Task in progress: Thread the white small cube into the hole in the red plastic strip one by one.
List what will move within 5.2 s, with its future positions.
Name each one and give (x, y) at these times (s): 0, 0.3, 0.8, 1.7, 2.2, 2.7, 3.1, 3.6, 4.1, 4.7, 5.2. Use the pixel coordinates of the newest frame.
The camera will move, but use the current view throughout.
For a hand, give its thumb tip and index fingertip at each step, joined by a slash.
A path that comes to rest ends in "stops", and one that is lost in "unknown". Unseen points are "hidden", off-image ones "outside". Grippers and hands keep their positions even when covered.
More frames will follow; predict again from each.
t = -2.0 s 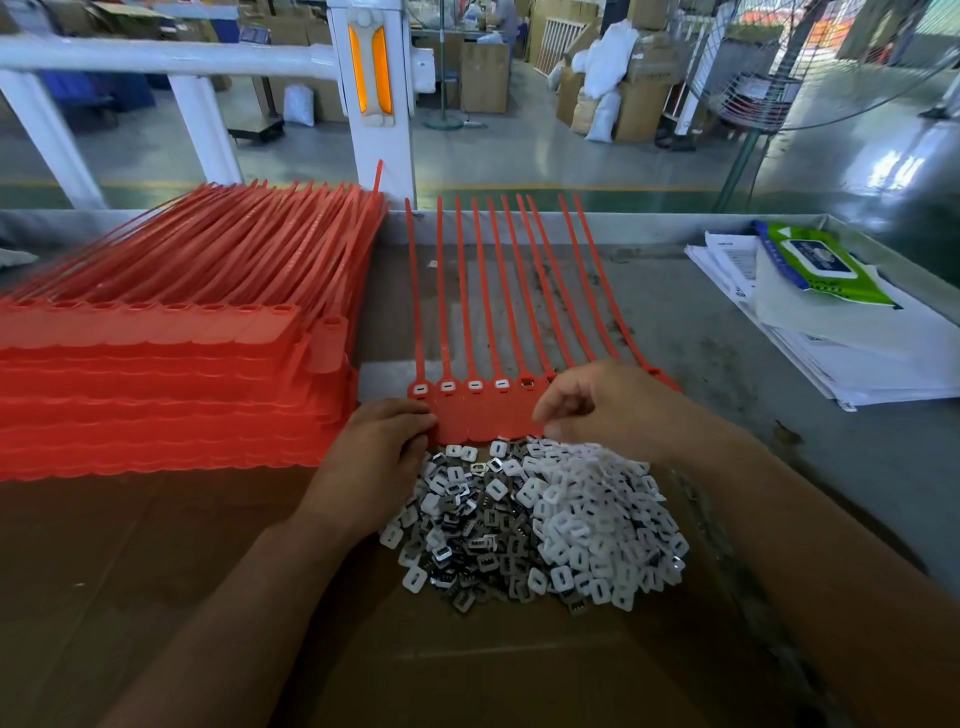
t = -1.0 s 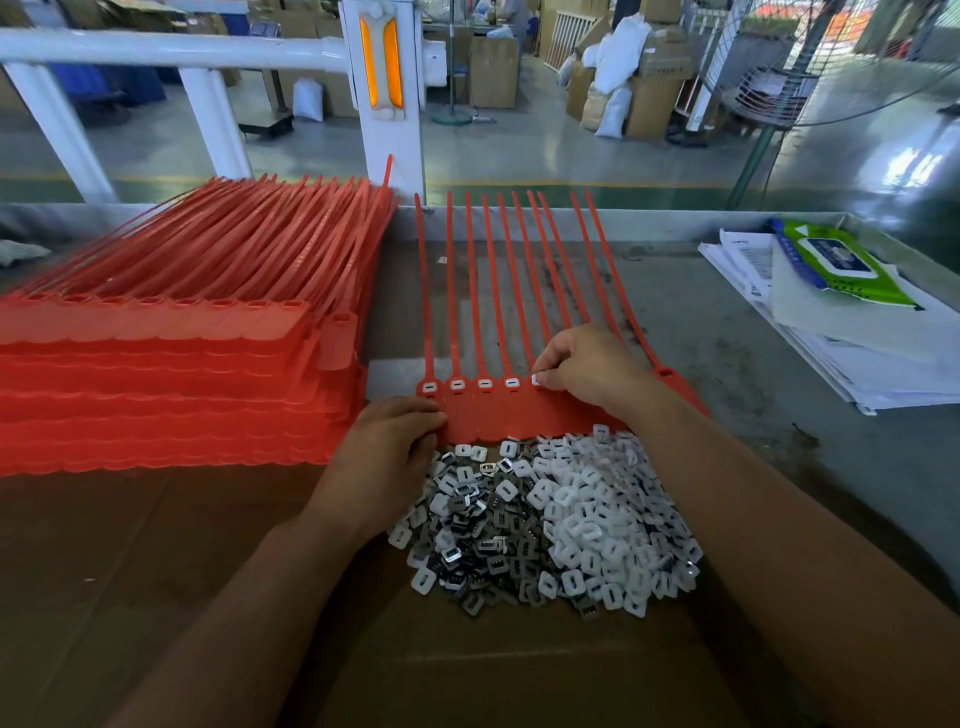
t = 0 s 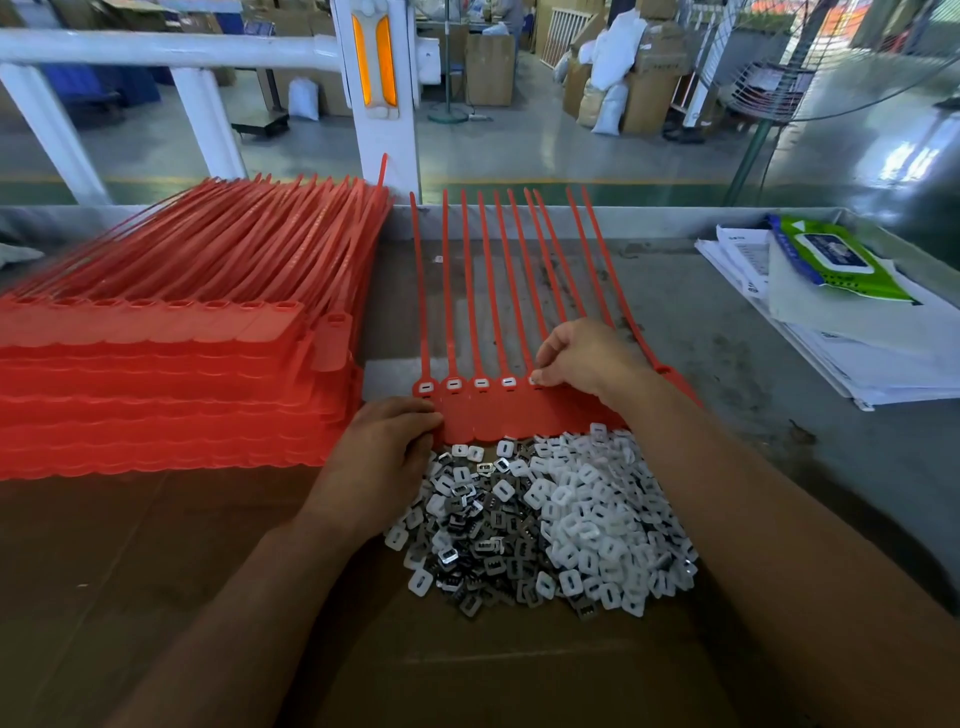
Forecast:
small white plastic insert: hidden hidden (597, 431) (592, 398) (564, 374) stops
right hand: (527, 378)/(535, 365) (536, 376)/(537, 370) (585, 428)/(587, 420) (586, 397)/(580, 394) (561, 369)/(547, 362) (558, 370)/(547, 362) (556, 378)/(548, 366) (554, 379)/(553, 368) (561, 424)/(557, 415) (574, 451)/(573, 442) (596, 378)/(592, 369)

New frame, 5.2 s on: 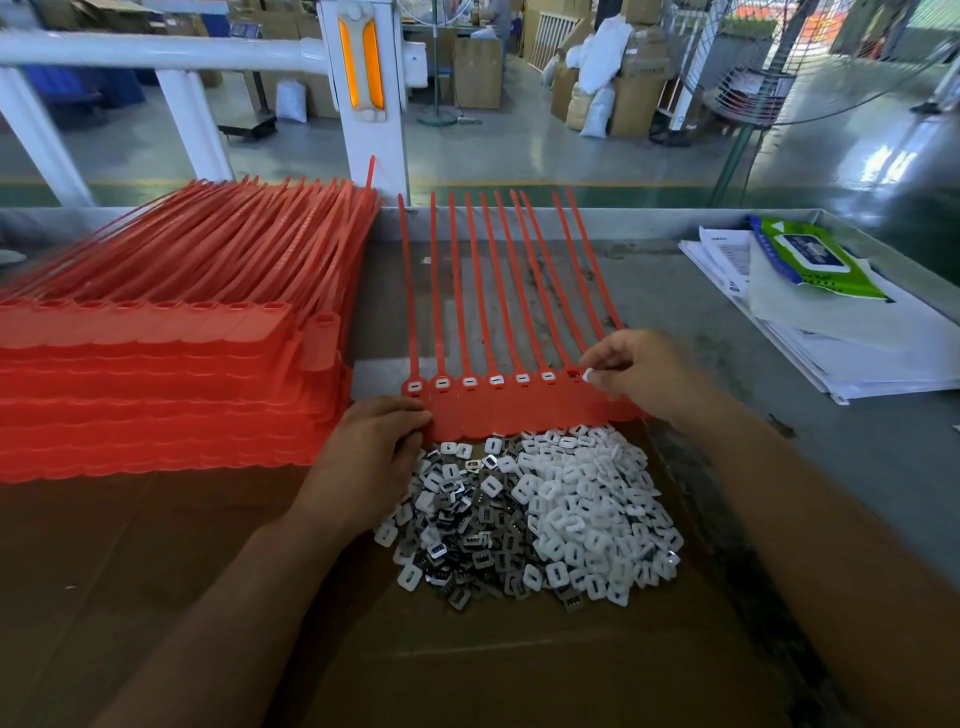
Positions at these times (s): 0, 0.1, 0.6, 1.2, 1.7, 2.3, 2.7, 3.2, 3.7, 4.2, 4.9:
small white plastic insert: hidden hidden hidden hidden hidden hidden hidden hidden hidden (616, 357) (599, 366)
right hand: (581, 376)/(577, 367) (579, 368)/(576, 362) (574, 359)/(557, 355) (568, 370)/(562, 364) (568, 370)/(562, 366) (560, 365)/(558, 362) (561, 366)/(560, 356) (550, 442)/(555, 441) (550, 435)/(558, 437) (611, 354)/(610, 355) (593, 362)/(590, 358)

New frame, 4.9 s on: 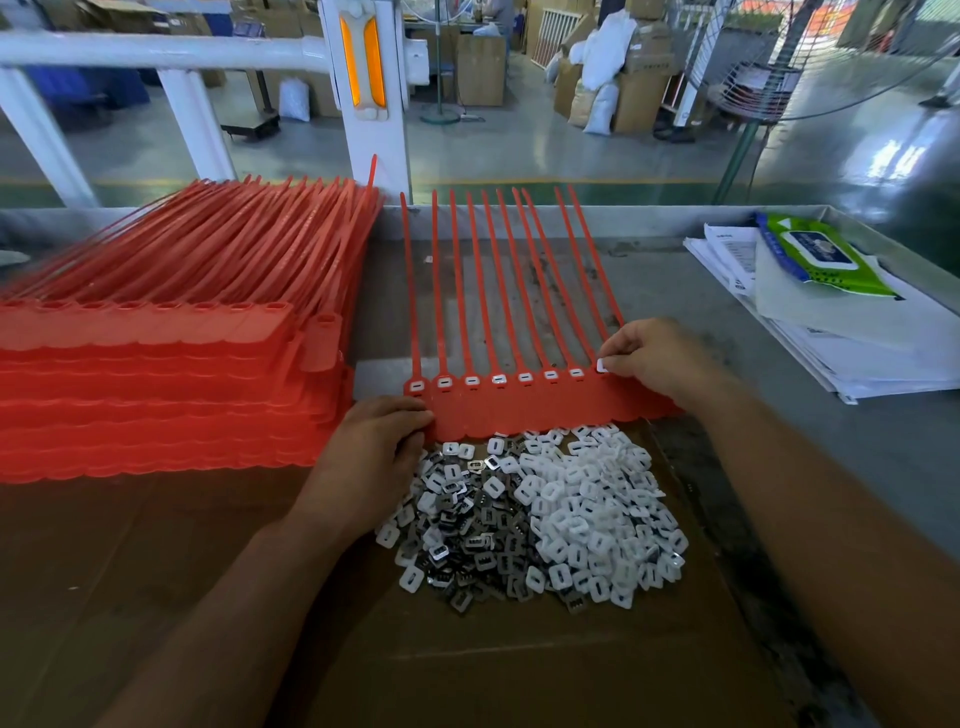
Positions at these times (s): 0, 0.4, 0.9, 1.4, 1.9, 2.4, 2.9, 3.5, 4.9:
right hand: (597, 361)/(594, 357) (593, 371)/(592, 362) (593, 370)/(586, 358) (596, 366)/(583, 365) (609, 367)/(584, 365) (600, 359)/(604, 364) (599, 364)/(605, 366) (594, 367)/(585, 367) (564, 448)/(558, 440)

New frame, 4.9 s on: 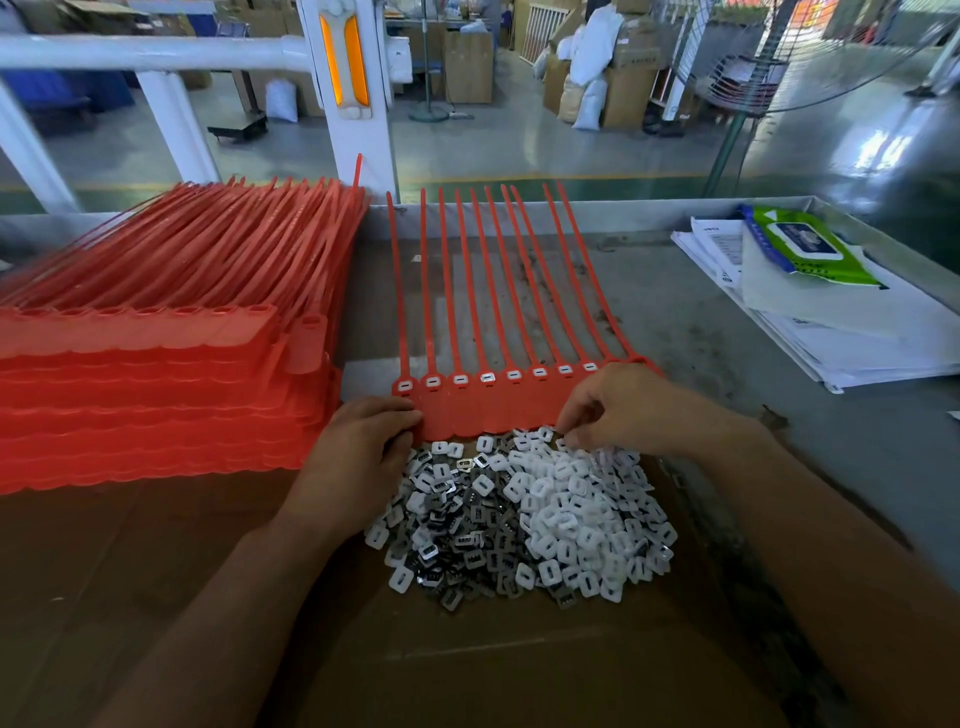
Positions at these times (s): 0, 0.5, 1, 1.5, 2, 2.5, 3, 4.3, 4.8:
small white plastic insert: hidden (577, 397) (625, 349) (615, 361) (614, 364) (614, 364) hidden hidden (615, 364)
small white plastic insert: hidden hidden hidden hidden hidden hidden hidden (586, 399) (643, 348)
right hand: (554, 443)/(548, 436) (559, 384)/(557, 391) (624, 339)/(616, 338) (615, 351)/(605, 352) (610, 365)/(602, 348) (611, 362)/(606, 353) (581, 414)/(578, 399) (578, 402)/(568, 392) (635, 344)/(630, 342)

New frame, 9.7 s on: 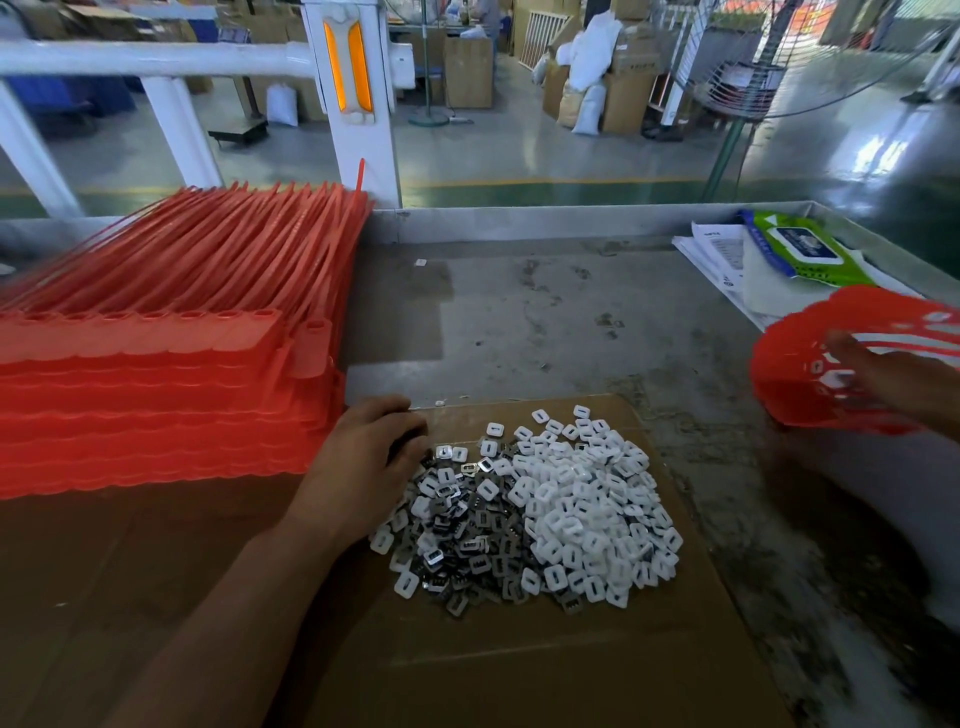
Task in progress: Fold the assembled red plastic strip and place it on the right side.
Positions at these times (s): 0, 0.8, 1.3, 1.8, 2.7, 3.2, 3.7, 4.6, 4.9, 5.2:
red plastic strip of seal ties: hidden (804, 350) (796, 320) (756, 369) (717, 334) (641, 385) (597, 362) (723, 311) (711, 316) (700, 310)

